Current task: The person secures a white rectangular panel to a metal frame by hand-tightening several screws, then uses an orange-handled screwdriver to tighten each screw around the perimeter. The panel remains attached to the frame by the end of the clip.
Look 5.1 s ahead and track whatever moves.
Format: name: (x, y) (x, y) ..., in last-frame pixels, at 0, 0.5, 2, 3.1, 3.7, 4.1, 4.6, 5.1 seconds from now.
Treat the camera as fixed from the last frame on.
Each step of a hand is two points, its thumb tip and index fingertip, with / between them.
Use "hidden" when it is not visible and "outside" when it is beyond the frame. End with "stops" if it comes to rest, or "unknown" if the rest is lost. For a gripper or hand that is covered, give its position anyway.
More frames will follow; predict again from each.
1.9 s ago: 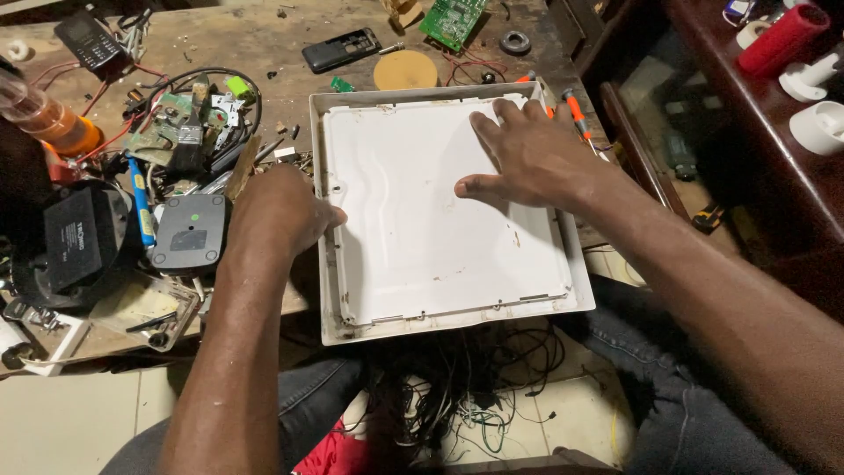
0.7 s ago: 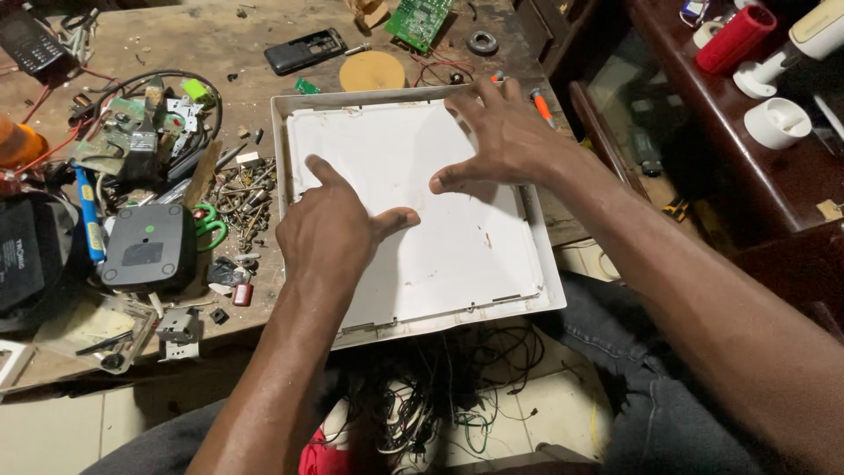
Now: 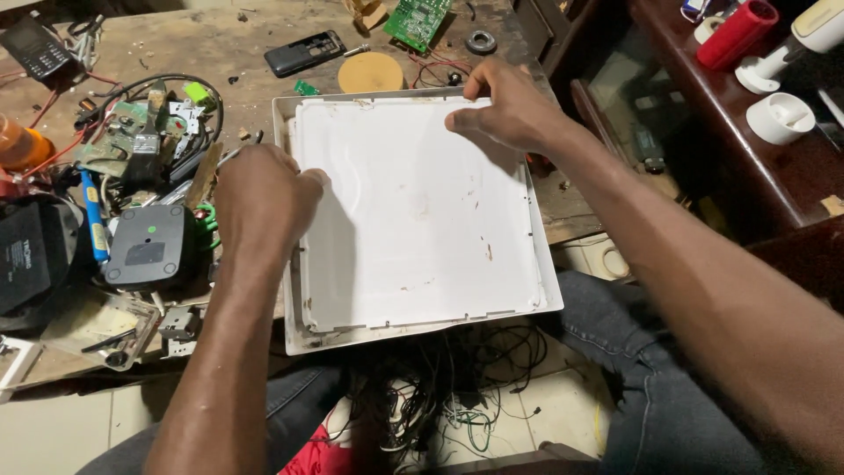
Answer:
white square panel: (415, 211) (411, 100) (413, 198) (411, 215) stops
left hand: (320, 179)/(302, 197) outside/(157, 74) (299, 219)/(270, 202) (288, 231)/(282, 216) (291, 241)/(283, 216) (289, 238)/(275, 194) (290, 230)/(271, 182) (284, 226)/(267, 184)
right hand: (446, 120)/(470, 101) outside/(522, 9) (466, 127)/(495, 106) (430, 210)/(461, 130) (441, 219)/(461, 137) stops

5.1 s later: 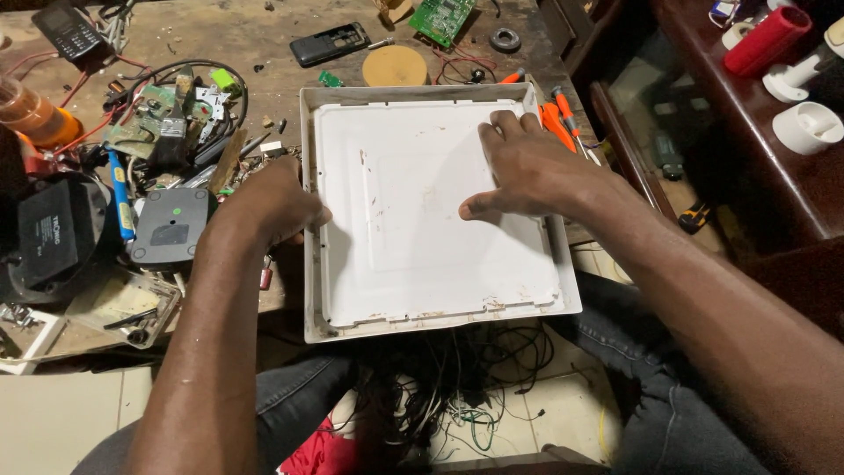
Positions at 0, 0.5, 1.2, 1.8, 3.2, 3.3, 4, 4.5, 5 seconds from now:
white square panel: (433, 211) (431, 213) (429, 211) (429, 210) (427, 183) stops
square metal frame: (435, 212) (432, 214) (430, 212) (431, 211) (428, 185) stops
handful of small screws: hidden hidden hidden hidden (410, 186) (414, 189) (414, 208) hidden hidden
small metal screw: hidden hidden hidden hidden hidden (419, 182) (421, 187) (445, 160) (485, 291)
left hand: (309, 218)/(292, 174) (310, 223)/(298, 201) (302, 214)/(285, 171) (302, 217)/(289, 174) (353, 106)/(442, 145) (355, 107)/(450, 146) (407, 136)/(427, 166) (448, 167)/(452, 171) (450, 267)/(439, 230)
right hand: (467, 214)/(488, 131) (462, 214)/(486, 134) (459, 213)/(484, 134) (459, 210)/(484, 132) (436, 171)/(423, 159) (432, 191)/(414, 173) (435, 175)/(432, 177) (449, 158)/(451, 163) (488, 276)/(495, 282)

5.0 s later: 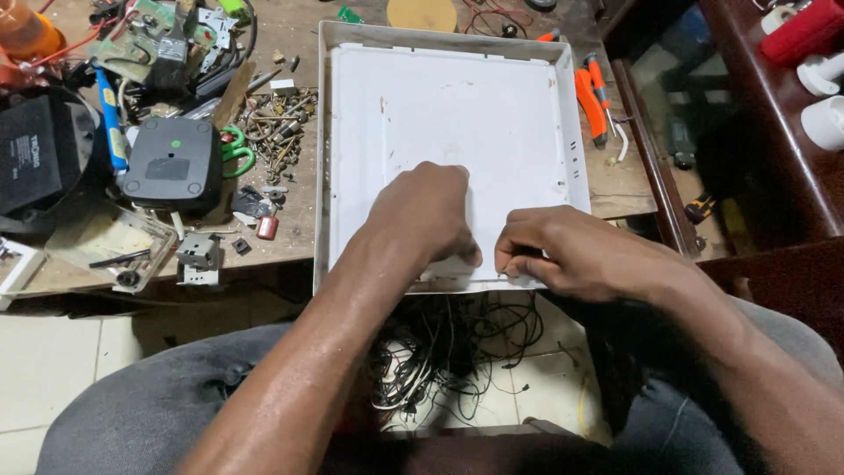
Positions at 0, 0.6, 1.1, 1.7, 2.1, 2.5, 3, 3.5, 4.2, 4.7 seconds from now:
white square panel: (451, 154) (451, 154) (451, 154) (451, 154) (451, 154) (451, 154) (451, 154) (451, 154) (462, 149) (466, 146)
left hand: (468, 248)/(457, 208) (469, 244)/(458, 209) (470, 242)/(460, 210) (468, 244)/(460, 201) (469, 242)/(461, 198) (474, 251)/(462, 203) (472, 245)/(461, 204) (461, 235)/(458, 217) (518, 304)/(494, 263) (501, 252)/(535, 242)
right hand: (507, 261)/(514, 268) (498, 269)/(504, 280) (498, 274)/(506, 280) (494, 272)/(520, 288) (495, 267)/(531, 287) (491, 265)/(536, 283) (494, 258)/(539, 282) (503, 259)/(517, 271) (582, 138)/(578, 140) (672, 86)/(656, 93)

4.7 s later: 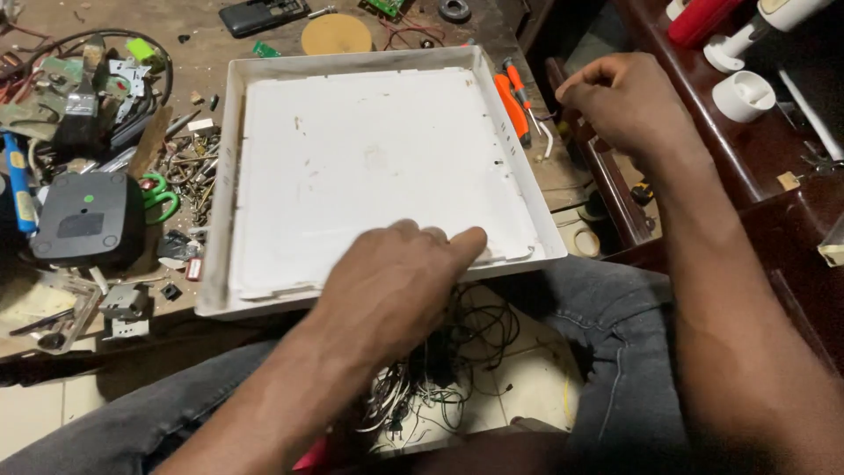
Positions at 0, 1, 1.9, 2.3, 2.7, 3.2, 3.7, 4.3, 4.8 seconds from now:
white square panel: (376, 174) (398, 59) (341, 154) (333, 147) (332, 146) (333, 144) (337, 145) (338, 139) (340, 137)
square metal frame: (376, 177) (378, 95) (341, 154) (336, 149) (333, 147) (334, 145) (338, 145) (340, 140) (341, 139)
orange and grey screwdriver: hidden hidden (518, 99) (431, 184) (417, 186) (428, 198) (415, 217) (426, 225) (428, 216)
left hand: (429, 271)/(462, 256) (324, 214)/(320, 174) (430, 273)/(405, 247) (395, 236)/(377, 232) (392, 230)/(376, 221) (395, 229)/(377, 215) (402, 241)/(374, 226) (400, 237)/(380, 221) (399, 235)/(381, 209)
right hand: (572, 91)/(560, 99) (475, 109)/(454, 106) (517, 113)/(523, 106) (432, 202)/(425, 184) (409, 207)/(407, 189) (419, 214)/(422, 201) (393, 235)/(399, 208) (419, 254)/(427, 228) (420, 225)/(458, 219)

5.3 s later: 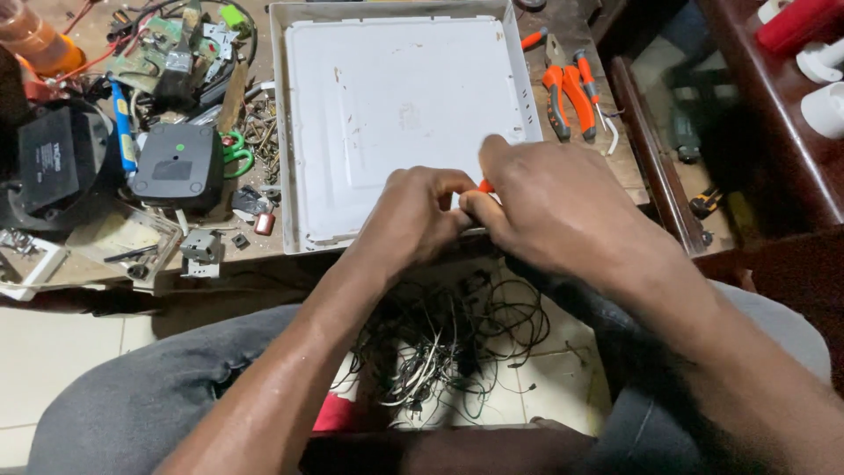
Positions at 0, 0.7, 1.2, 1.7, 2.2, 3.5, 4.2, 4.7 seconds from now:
white square panel: (402, 123) (414, 124) (416, 124) (411, 124) (415, 128) (426, 135) stops
square metal frame: (404, 124) (415, 126) (417, 125) (413, 125) (416, 129) (428, 136) stops
orange and grey screwdriver: (485, 187) (497, 181) (504, 183) (507, 197) (517, 188) (532, 189) (526, 204) (572, 149)
handful of small screws: hidden hidden hidden hidden hidden (484, 204) (478, 185) hidden
small metal screw: hidden hidden hidden hidden hidden hidden (481, 206) (522, 156)
left hand: (464, 214)/(477, 214) (463, 216)/(469, 211) (488, 219)/(496, 194) (509, 219)/(524, 213) (494, 220)/(514, 210) (447, 110)/(501, 145) (452, 113)/(499, 141) (474, 136)/(481, 160)
right hand: (472, 196)/(506, 179) (458, 193)/(515, 186) (480, 194)/(526, 188) (518, 211)/(498, 190) (480, 189)/(548, 203) (500, 196)/(485, 178) (494, 215)/(482, 201) (529, 151)/(531, 163)

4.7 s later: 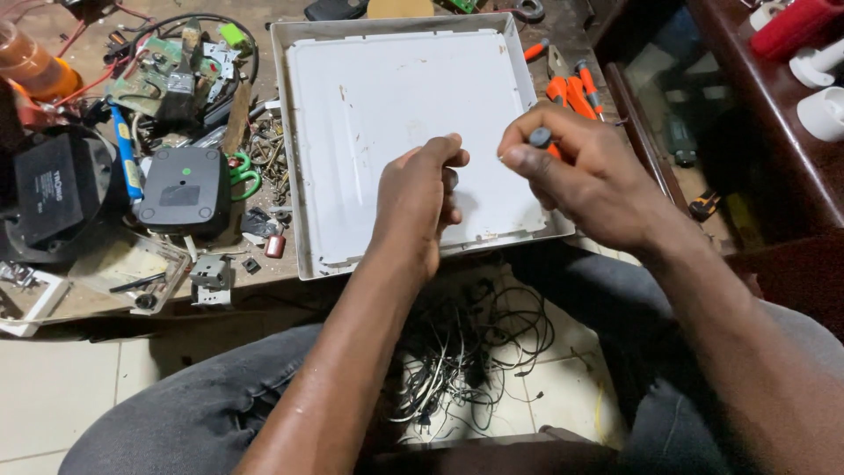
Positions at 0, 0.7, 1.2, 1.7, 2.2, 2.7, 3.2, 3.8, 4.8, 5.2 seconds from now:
white square panel: (409, 139) (422, 164) (421, 177) (417, 187) (423, 176) (464, 260) (488, 265) (490, 271) (487, 277) (484, 288)
square metal frame: (411, 140) (423, 164) (423, 181) (418, 191) (425, 180) (469, 263) (491, 269) (494, 275) (490, 281) (487, 291)
orange and grey screwdriver: (549, 149) (521, 191) (466, 254) (479, 230) (492, 205) (536, 119) (514, 131) (506, 135) (524, 110) (512, 100)
left hand: (454, 139)/(462, 162) (426, 81)/(400, 61) (359, 39)/(289, 21) (397, 83)/(317, 86) (419, 72)/(341, 73) (438, 155)/(367, 147) (436, 172)/(371, 171) (431, 185)/(375, 174) (483, 207)/(457, 193) (463, 195)/(451, 182)
right hand: (507, 152)/(510, 164) (494, 189)/(489, 205) (465, 255)/(461, 255) (458, 266)/(456, 265) (484, 201)/(474, 210) (507, 112)/(497, 120) (483, 135)/(479, 136) (477, 140)/(472, 143) (493, 71)/(541, 107) (512, 69)/(517, 105)

